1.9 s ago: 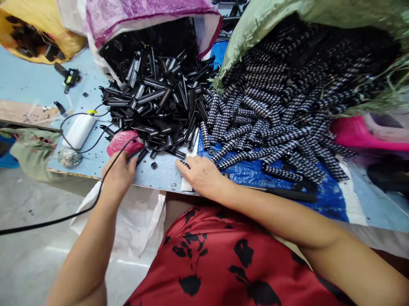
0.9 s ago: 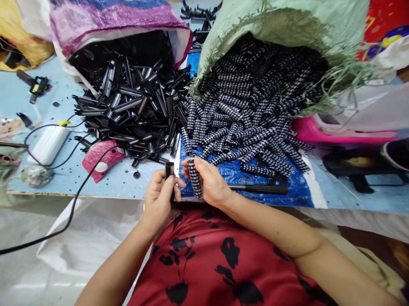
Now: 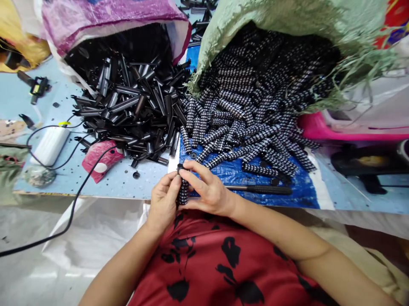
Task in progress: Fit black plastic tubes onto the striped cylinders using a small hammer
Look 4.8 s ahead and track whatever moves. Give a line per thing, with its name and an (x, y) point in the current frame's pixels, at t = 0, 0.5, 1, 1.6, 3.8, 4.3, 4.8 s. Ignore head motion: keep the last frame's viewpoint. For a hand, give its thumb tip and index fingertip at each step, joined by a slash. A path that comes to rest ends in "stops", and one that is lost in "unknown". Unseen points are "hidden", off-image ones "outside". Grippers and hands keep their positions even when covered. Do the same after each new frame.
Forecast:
small hammer with yellow tip: (244, 189) (245, 189) (193, 177) (198, 197) (233, 182) stops
black plastic tube: (178, 182) (150, 180) (152, 181) (152, 183) hidden hidden hidden
black plastic tube: hidden hidden hidden hidden hidden (155, 155) (189, 174)
left hand: (177, 177)/(182, 173) (159, 180)/(157, 175) (166, 181)/(156, 184) (153, 189)/(147, 187) (165, 243)/(177, 223) (161, 163)/(156, 169) (199, 169)/(190, 168)
right hand: (181, 207)/(182, 172) (229, 189)/(226, 183) (180, 177)/(181, 175) (190, 200)/(185, 194) (220, 172)/(223, 165) (228, 152)/(211, 166) (232, 150)/(211, 157)

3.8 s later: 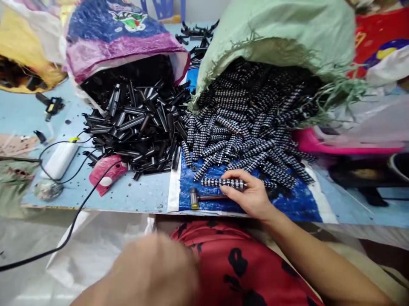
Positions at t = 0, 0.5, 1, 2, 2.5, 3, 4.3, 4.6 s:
small hammer with yellow tip: (231, 196) (231, 196) (231, 196) (231, 196) (234, 199) (218, 200) (243, 193) (243, 193)
black plastic tube: hidden (158, 169) (191, 188) (197, 192) (177, 187) (181, 185) hidden hidden
striped cylinder: (224, 183) (224, 187) (226, 185) (201, 200) hidden hidden hidden hidden
left hand: (169, 259)/(180, 240) (165, 177)/(160, 182) (200, 184)/(192, 182) (200, 193)/(197, 185) (186, 191)/(181, 188) (191, 196)/(178, 189) (174, 177)/(168, 178) (174, 171)/(170, 164)
right hand: (221, 186)/(223, 180) (227, 169)/(212, 180) (230, 166)/(211, 171) (200, 213)/(200, 187) (226, 200)/(223, 193) (215, 204)/(211, 198) (214, 173)/(205, 176) (220, 168)/(206, 176)

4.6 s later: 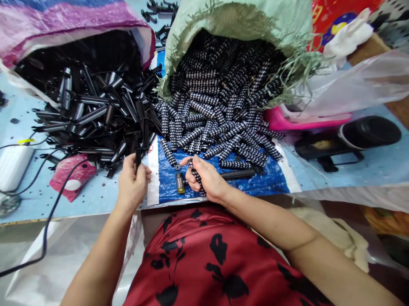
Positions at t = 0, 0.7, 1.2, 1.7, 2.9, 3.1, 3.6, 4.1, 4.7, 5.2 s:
small hammer with yellow tip: (217, 178) (217, 178) (217, 178) (217, 178) (193, 192) (216, 180) stops
black plastic tube: (138, 163) (168, 180) (173, 184) (175, 186) (164, 177) (116, 229) hidden hidden hidden hidden
striped cylinder: (197, 178) (181, 183) (180, 188) (181, 187) hidden hidden hidden hidden hidden hidden
black plastic tube: hidden hidden hidden hidden hidden hidden (125, 150) (118, 151) (159, 175) (174, 176)
striped cylinder: (169, 154) (169, 154) (169, 154) (169, 154) (169, 154) (169, 154) (165, 149) (187, 176) (188, 181) (183, 173)
left hand: (149, 165)/(145, 158) (178, 176)/(177, 177) (177, 180)/(178, 175) (180, 180)/(176, 178) (166, 185)/(156, 182) (136, 219)/(130, 214) (123, 154)/(121, 156) (115, 153)/(115, 155) (157, 174)/(155, 172) (187, 177)/(182, 173)
right hand: (191, 156)/(181, 166) (182, 207)/(184, 163) (177, 213)/(184, 170) (178, 213)/(183, 171) (189, 197)/(186, 190) (205, 184)/(203, 177) (164, 162)/(161, 161) (181, 161)/(174, 169) (183, 162)/(175, 171) (186, 163)/(174, 158)

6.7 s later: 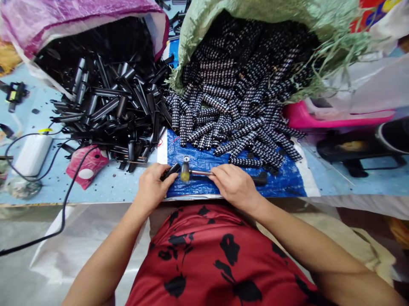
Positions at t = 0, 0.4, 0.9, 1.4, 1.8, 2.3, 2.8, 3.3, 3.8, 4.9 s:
small hammer with yellow tip: (222, 177) (205, 180) (210, 174) (216, 175) (216, 174) (216, 174) (216, 174) (216, 174) (216, 174) (202, 189)
black plastic tube: (170, 173) (172, 170) (169, 171) (119, 246) hidden hidden hidden hidden hidden hidden
black plastic tube: hidden hidden hidden (130, 154) (135, 163) (171, 175) (180, 174) (182, 173) (181, 180) (162, 173)
striped cylinder: hidden hidden hidden hidden (199, 130) (205, 173) (191, 171) (188, 178) (186, 181) hidden
left hand: (175, 174)/(171, 170) (179, 176)/(169, 173) (176, 175)/(168, 173) (134, 169)/(137, 167) (139, 171)/(142, 171) (177, 168)/(173, 167) (198, 176)/(193, 173) (182, 167)/(187, 165) (184, 172)/(183, 170) (162, 184)/(153, 180)
right hand: (213, 176)/(212, 171) (199, 185)/(196, 180) (201, 172)/(201, 170) (199, 172)/(202, 166) (189, 139)/(188, 136) (202, 149)/(190, 161) (191, 191)/(192, 146) (184, 201)/(187, 165) (188, 208)/(191, 160) (200, 190)/(196, 185)

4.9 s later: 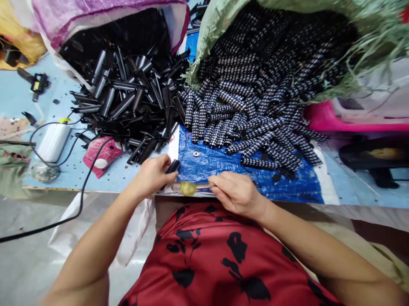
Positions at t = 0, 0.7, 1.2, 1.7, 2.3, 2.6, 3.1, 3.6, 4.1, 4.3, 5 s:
small hammer with yellow tip: (212, 186) (223, 174) (223, 174) (223, 174) (223, 174) (223, 174) (223, 174) (219, 177) (214, 173) (206, 189) (212, 177)
black plastic tube: hidden hidden (161, 169) (177, 167) (199, 169) (198, 171) (206, 174) (168, 163) (172, 168) (177, 167) (122, 215)
striped cylinder: hidden hidden (280, 149) (298, 153) (228, 170) (209, 173) (211, 181) hidden hidden hidden hidden
right hand: (210, 187)/(207, 182) (278, 155)/(271, 152) (291, 162)/(292, 153) (302, 162)/(302, 151) (238, 148)/(217, 154) (209, 207)/(224, 146) (207, 202)/(223, 165) (215, 177)/(214, 174) (213, 175)/(210, 168) (205, 192)/(201, 185) (222, 181)/(220, 175)

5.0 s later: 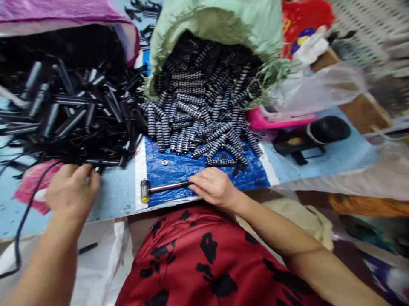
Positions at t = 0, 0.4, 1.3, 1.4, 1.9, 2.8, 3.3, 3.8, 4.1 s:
small hammer with yellow tip: (182, 184) (189, 184) (189, 184) (189, 184) (189, 184) (189, 184) (194, 173) (179, 200) (194, 186)
black plastic tube: (93, 173) (109, 174) (164, 178) (177, 176) (169, 175) (156, 179) (155, 180) (156, 179) (95, 241)
striped cylinder: (221, 162) (223, 158) (202, 173) (196, 168) (185, 183) (162, 176) hidden hidden hidden
left hand: (102, 167)/(97, 170) (122, 168)/(118, 163) (176, 176)/(173, 179) (195, 179)/(187, 173) (170, 171)/(178, 181) (159, 181)/(155, 175) (162, 184)/(155, 180) (164, 184)/(153, 180) (119, 222)/(114, 215)
right hand: (194, 185)/(193, 179) (222, 164)/(217, 155) (207, 151)/(189, 158) (203, 152)/(185, 159) (182, 206)/(190, 164) (178, 197)/(178, 175) (196, 177)/(192, 172) (185, 199)/(181, 194) (195, 187)/(191, 182)

